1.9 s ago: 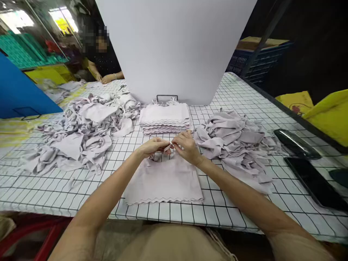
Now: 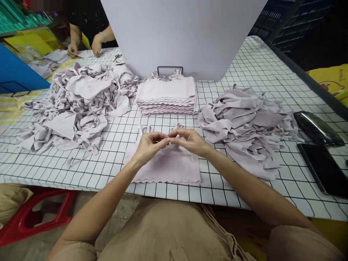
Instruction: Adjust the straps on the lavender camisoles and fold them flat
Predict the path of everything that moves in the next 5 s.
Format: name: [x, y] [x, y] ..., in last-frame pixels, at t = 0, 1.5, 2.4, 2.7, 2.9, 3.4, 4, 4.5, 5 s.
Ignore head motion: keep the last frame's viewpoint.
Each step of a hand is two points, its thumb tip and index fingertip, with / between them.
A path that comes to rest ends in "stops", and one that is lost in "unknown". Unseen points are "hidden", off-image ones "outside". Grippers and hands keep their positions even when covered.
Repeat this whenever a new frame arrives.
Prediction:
left hand: [173, 139]/[170, 141] [174, 153]/[173, 155] [173, 153]/[172, 155] [173, 153]/[172, 155] [173, 153]/[173, 155] [173, 153]/[171, 156] [173, 152]/[172, 153] [169, 153]/[169, 147] [156, 169]/[150, 147]
right hand: [169, 140]/[167, 141] [173, 149]/[173, 153] [173, 151]/[173, 154] [173, 150]/[173, 154] [173, 150]/[173, 154] [176, 150]/[175, 155] [173, 130]/[179, 137] [177, 121]/[176, 122] [180, 178]/[180, 153]

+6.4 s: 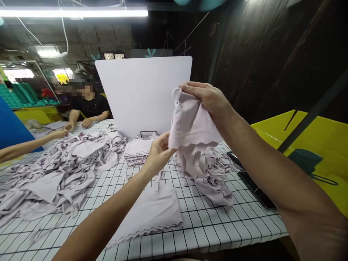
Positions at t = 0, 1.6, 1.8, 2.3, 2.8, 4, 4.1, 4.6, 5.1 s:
lavender camisole: [191, 129] [129, 159] [140, 163] [145, 155] [138, 152] [137, 139] [136, 132] [145, 180] [142, 199]
left hand: [185, 145]/[182, 135] [129, 171]/[127, 173] [106, 145]/[119, 146] [123, 142]/[123, 146] [109, 155]/[112, 157] [111, 138]/[104, 138] [108, 132]/[103, 132] [117, 184]/[115, 190] [106, 221]/[108, 228]
right hand: [179, 85]/[181, 93] [133, 138]/[133, 142] [121, 152]/[122, 155] [150, 132]/[155, 134] [156, 122]/[161, 126] [159, 123]/[165, 122] [157, 115]/[162, 115] [167, 169]/[169, 172] [172, 203]/[173, 208]

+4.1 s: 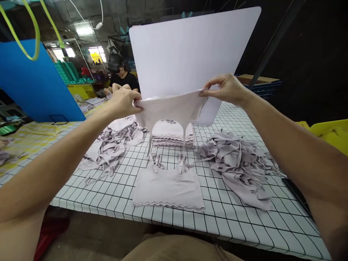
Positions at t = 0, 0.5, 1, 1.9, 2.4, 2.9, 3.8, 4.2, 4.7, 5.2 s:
lavender camisole: [170, 111] [170, 161] [167, 177] [166, 183] [167, 184] [166, 183] [163, 184] [166, 185] stops
left hand: [141, 108]/[137, 107] [144, 159]/[143, 163] [136, 187]/[137, 192] [149, 149]/[150, 148] [151, 148]/[148, 144] [152, 152]/[149, 151] [151, 161]/[150, 164] [155, 175]/[153, 172] [161, 176]/[160, 173] [163, 175]/[162, 178]
right hand: [197, 93]/[202, 94] [195, 156]/[196, 158] [197, 189]/[198, 193] [175, 177]/[173, 177] [149, 144]/[148, 154] [150, 142]/[152, 144] [149, 159]/[146, 158] [157, 163]/[157, 164] [163, 167]/[163, 169] [162, 170]/[162, 172]

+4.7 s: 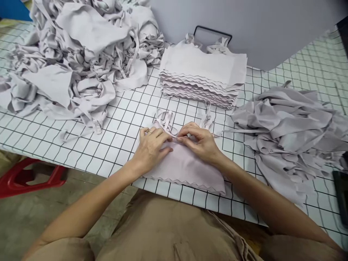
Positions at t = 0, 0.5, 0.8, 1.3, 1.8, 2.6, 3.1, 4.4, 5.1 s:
left hand: [170, 145]/[170, 142] [173, 144]/[171, 147] [173, 145]/[171, 148] [173, 145]/[171, 148] [173, 145]/[171, 148] [172, 144]/[170, 149] [173, 144]/[170, 148] [172, 146]/[170, 148] [165, 163]/[172, 143]
right hand: [178, 138]/[177, 140] [174, 141]/[174, 144] [173, 142]/[173, 145] [173, 143]/[173, 145] [173, 143]/[174, 145] [174, 142]/[174, 146] [174, 142]/[174, 146] [174, 131]/[179, 136] [168, 153]/[166, 128]

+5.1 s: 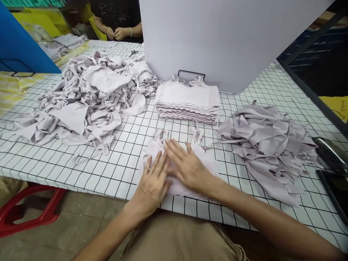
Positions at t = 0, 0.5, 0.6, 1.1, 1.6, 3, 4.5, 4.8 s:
lavender camisole: [178, 168] [182, 171] [181, 172] [186, 174] [194, 178] [184, 172] [179, 170] [180, 169]
left hand: [167, 176]/[171, 156] [181, 153]/[182, 147] [192, 141]/[192, 137] [210, 124]/[198, 128] [217, 137]/[211, 138] [195, 166]/[192, 163] [196, 163]/[192, 167] [196, 162]/[193, 167]
right hand: [169, 165]/[164, 144] [213, 144]/[207, 142] [205, 129]/[202, 131] [203, 127]/[199, 130] [222, 119]/[212, 121] [206, 156]/[203, 160] [199, 163]/[197, 167] [200, 163]/[198, 166]

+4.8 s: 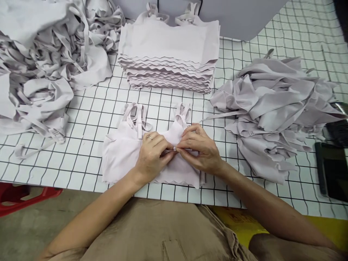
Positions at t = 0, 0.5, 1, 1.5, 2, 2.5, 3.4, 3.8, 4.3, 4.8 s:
lavender camisole: [154, 156] [154, 155] [154, 156] [154, 160] [156, 164] [152, 171] [147, 199] stops
left hand: [175, 146]/[171, 152] [175, 147]/[172, 153] [176, 147]/[172, 153] [178, 150]/[174, 151] [176, 149]/[173, 150] [154, 172]/[154, 151] [136, 179]/[135, 170] [136, 179]/[136, 168] unknown
right hand: [178, 148]/[175, 152] [178, 148]/[176, 152] [178, 148]/[177, 153] [181, 145]/[186, 153] [185, 139]/[197, 140] [167, 174]/[165, 145] [310, 82]/[279, 82] unknown

